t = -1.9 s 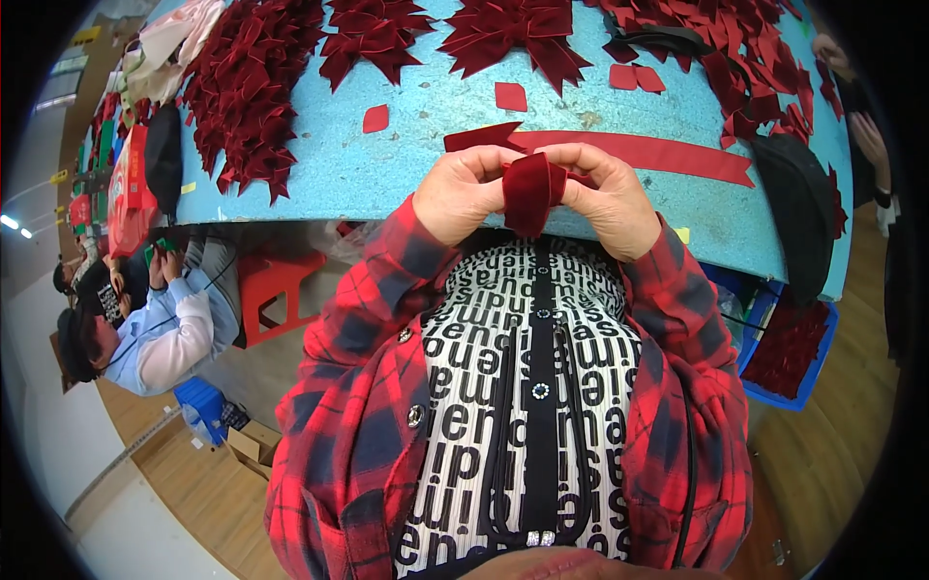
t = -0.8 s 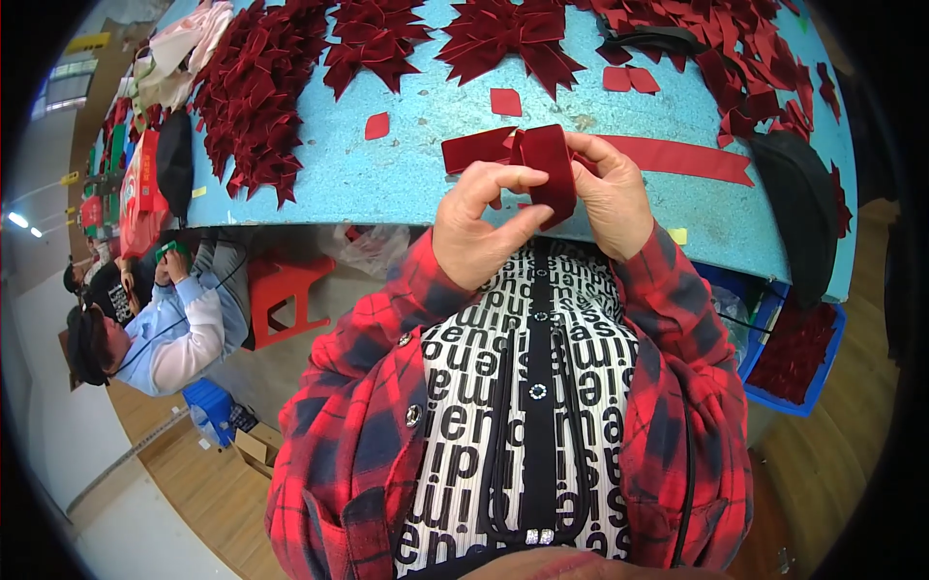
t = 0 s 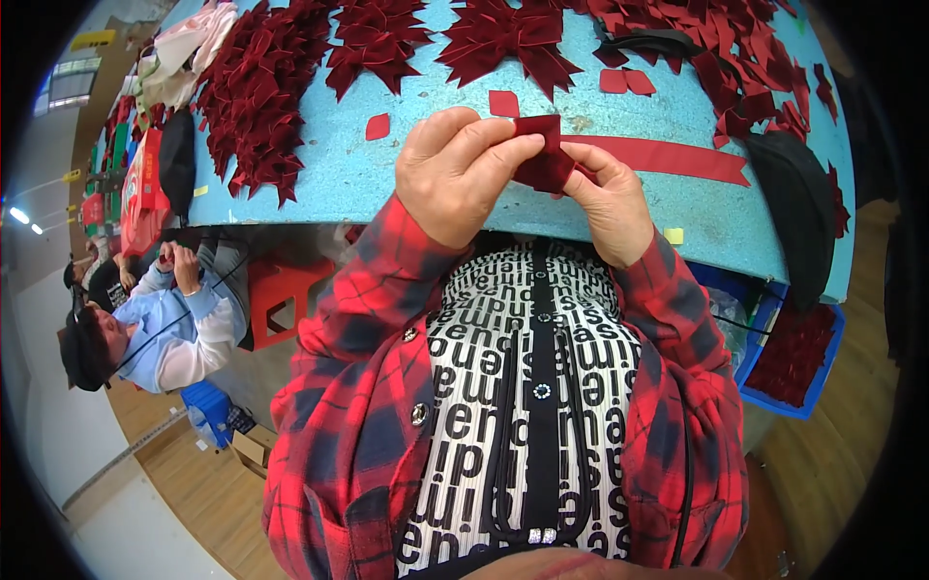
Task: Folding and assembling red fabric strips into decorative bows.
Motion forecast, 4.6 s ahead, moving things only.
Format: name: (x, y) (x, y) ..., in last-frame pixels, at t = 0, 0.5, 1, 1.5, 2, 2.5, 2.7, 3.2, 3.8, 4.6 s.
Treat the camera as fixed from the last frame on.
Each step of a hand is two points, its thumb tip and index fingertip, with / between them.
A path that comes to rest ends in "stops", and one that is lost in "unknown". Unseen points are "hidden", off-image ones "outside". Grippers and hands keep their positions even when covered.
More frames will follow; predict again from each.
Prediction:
dark red velvet ribbon bow: (543, 155) (527, 159) (518, 160) (518, 166) (517, 166) (515, 163) (514, 164) (514, 170) (526, 179) (536, 174)
left hand: (513, 149)/(533, 135) (512, 176)/(518, 158) (502, 182)/(509, 166) (496, 176)/(502, 164) (491, 184)/(500, 171) (511, 195)/(504, 185) (516, 200)/(504, 194) (512, 204)/(501, 203) (518, 201)/(513, 192) (524, 193)/(508, 186)
right hand: (557, 169)/(546, 147) (542, 174)/(533, 151) (533, 174)/(521, 155) (529, 179)/(516, 159) (531, 177)/(518, 157) (530, 180)/(523, 159) (528, 181)/(522, 160) (531, 192)/(523, 168) (537, 195)/(530, 172) (547, 187)/(543, 164)

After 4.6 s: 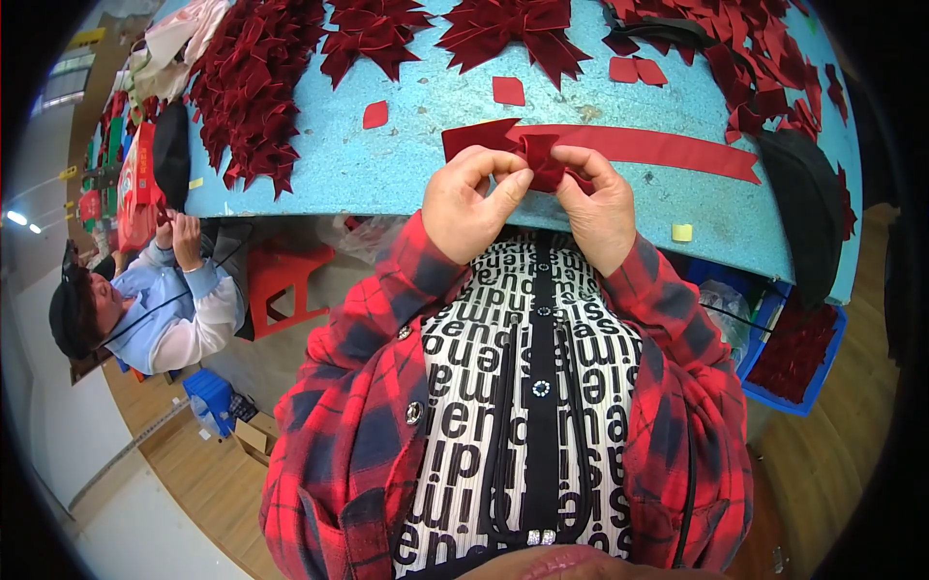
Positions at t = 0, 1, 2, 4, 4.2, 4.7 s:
dark red velvet ribbon bow: (541, 162) (532, 167) (546, 196) (524, 189) (510, 192) (458, 225)
left hand: (529, 183)/(512, 174) (512, 166)/(522, 136) (552, 194)/(555, 164) (512, 176)/(528, 169) (485, 176)/(509, 171) (438, 208)/(463, 205)
right hand: (553, 176)/(549, 152) (547, 173)/(542, 152) (556, 203)/(547, 178) (567, 190)/(570, 182) (552, 192)/(553, 185) (500, 216)/(495, 212)

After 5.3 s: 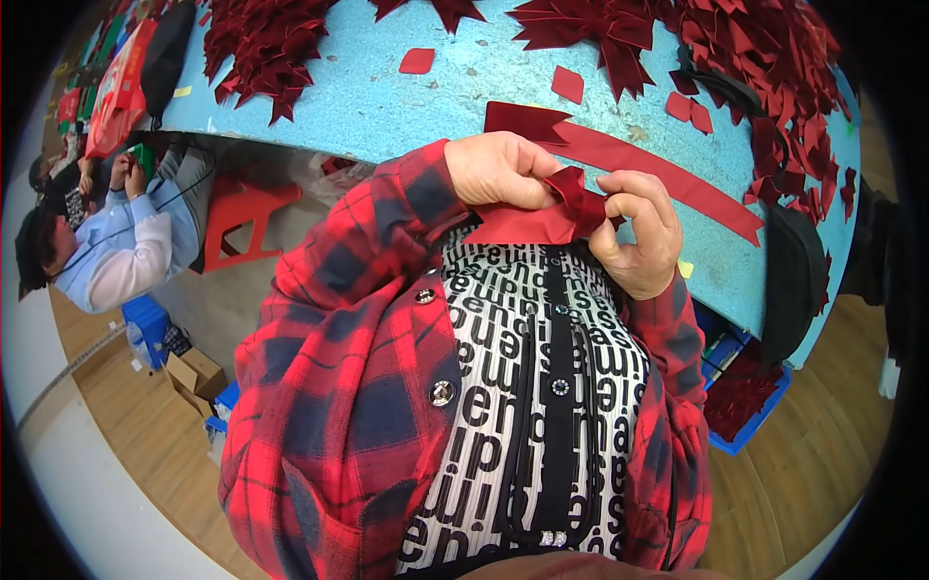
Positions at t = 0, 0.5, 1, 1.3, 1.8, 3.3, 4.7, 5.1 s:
dark red velvet ribbon bow: (566, 207) (584, 204) (596, 189) (606, 191) (636, 186) (648, 183) (649, 168) (641, 165)
left hand: (549, 205)/(579, 198) (584, 209)/(600, 199) (608, 196)/(618, 188) (613, 194)/(619, 188) (639, 183)/(644, 182) (648, 188)/(654, 174) (654, 170)/(652, 156) (638, 160)/(642, 149)
right hand: (608, 214)/(615, 208) (621, 210)/(629, 204) (638, 209)/(643, 200) (649, 216)/(646, 199) (686, 215)/(691, 194) (682, 207)/(691, 201) (673, 201)/(682, 195) (672, 201)/(687, 193)

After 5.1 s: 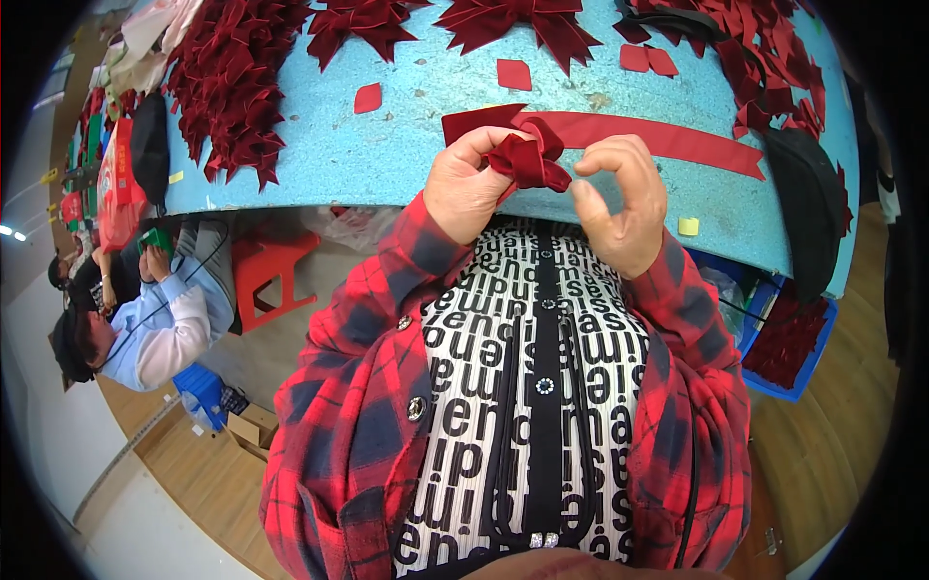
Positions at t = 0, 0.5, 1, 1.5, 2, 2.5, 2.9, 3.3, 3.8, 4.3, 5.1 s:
dark red velvet ribbon bow: (530, 159) (530, 166) (531, 174) (531, 188) (536, 186) (543, 189) (550, 189) (560, 200) (552, 199) (556, 202) (542, 215)
left hand: (522, 156)/(529, 141) (524, 163)/(533, 145) (534, 177)/(543, 157) (532, 191)/(542, 177) (524, 184)/(545, 179) (537, 188)/(548, 179) (542, 187)/(553, 176) (550, 196)/(561, 189) (546, 195)/(556, 188) (546, 199)/(557, 192) (538, 203)/(551, 206)
right hand: (575, 188)/(581, 176) (562, 198)/(572, 174) (564, 205)/(573, 196) (558, 207)/(568, 205) (572, 165)/(559, 172) (569, 191)/(557, 191) (579, 189)/(567, 192) (590, 190)/(584, 205) (576, 201)/(570, 216) (580, 197)/(571, 224) (548, 243)/(545, 212)

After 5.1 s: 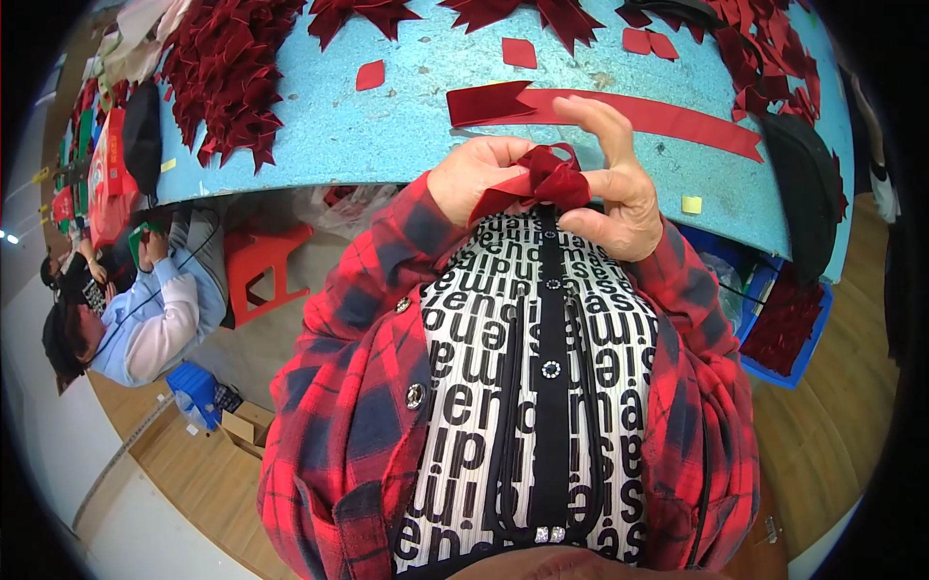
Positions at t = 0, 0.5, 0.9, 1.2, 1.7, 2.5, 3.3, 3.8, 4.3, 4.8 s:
dark red velvet ribbon bow: (550, 178) (541, 170) (529, 142) (488, 71) (508, 56) (551, 113) (554, 93) (542, 90) (575, 117) (542, 82)
left hand: (545, 165)/(559, 171) (541, 164)/(556, 167) (528, 134)/(541, 135) (482, 76)/(504, 80) (489, 60)/(517, 60) (541, 111)/(556, 106) (482, 71)/(496, 56) (495, 105)/(501, 81) (542, 127)/(535, 121) (513, 96)/(515, 79)
right hand: (558, 208)/(554, 173) (561, 201)/(555, 178) (580, 160)/(566, 136) (568, 130)/(585, 106) (544, 91)/(555, 66) (597, 120)/(545, 100) (627, 86)/(574, 76) (613, 80)/(561, 74) (639, 113)/(591, 95) (609, 79)/(554, 64)

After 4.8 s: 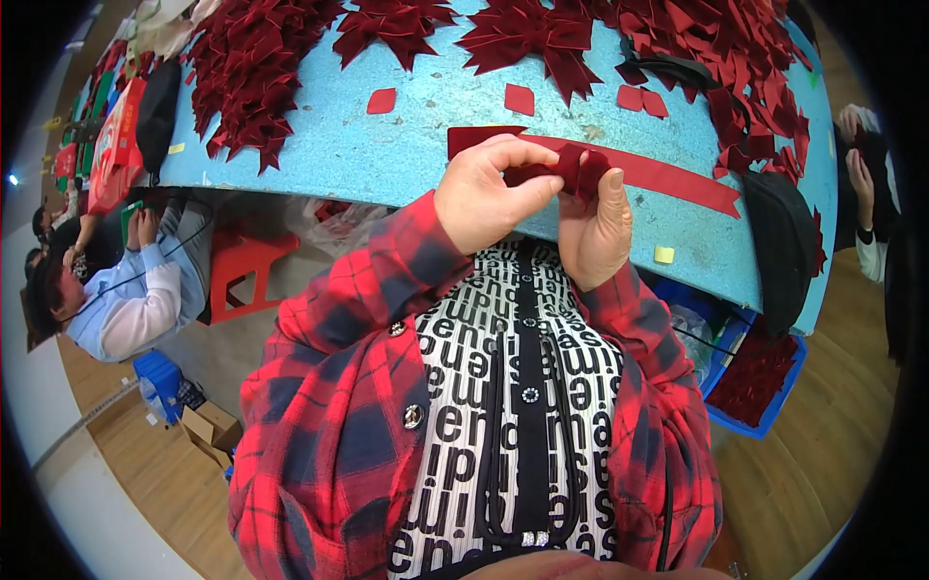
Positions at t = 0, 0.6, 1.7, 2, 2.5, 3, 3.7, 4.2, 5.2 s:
dark red velvet ribbon bow: (576, 170) (585, 213) (613, 196) (605, 196) (589, 199) (576, 209) (599, 186) (576, 190) (489, 266)
left hand: (554, 178)/(554, 162) (561, 197)/(569, 201) (577, 216)/(574, 208) (576, 208)/(574, 205) (554, 204)/(559, 206) (546, 207)/(550, 209) (567, 209)/(560, 186) (540, 187)/(547, 158) (467, 266)/(475, 253)
right hand: (626, 176)/(587, 157) (637, 221)/(601, 196) (647, 218)/(628, 198) (639, 222)/(619, 201) (618, 228)/(603, 207) (600, 242)/(589, 218) (646, 194)/(620, 172) (619, 220)/(600, 185) (515, 278)/(499, 262)

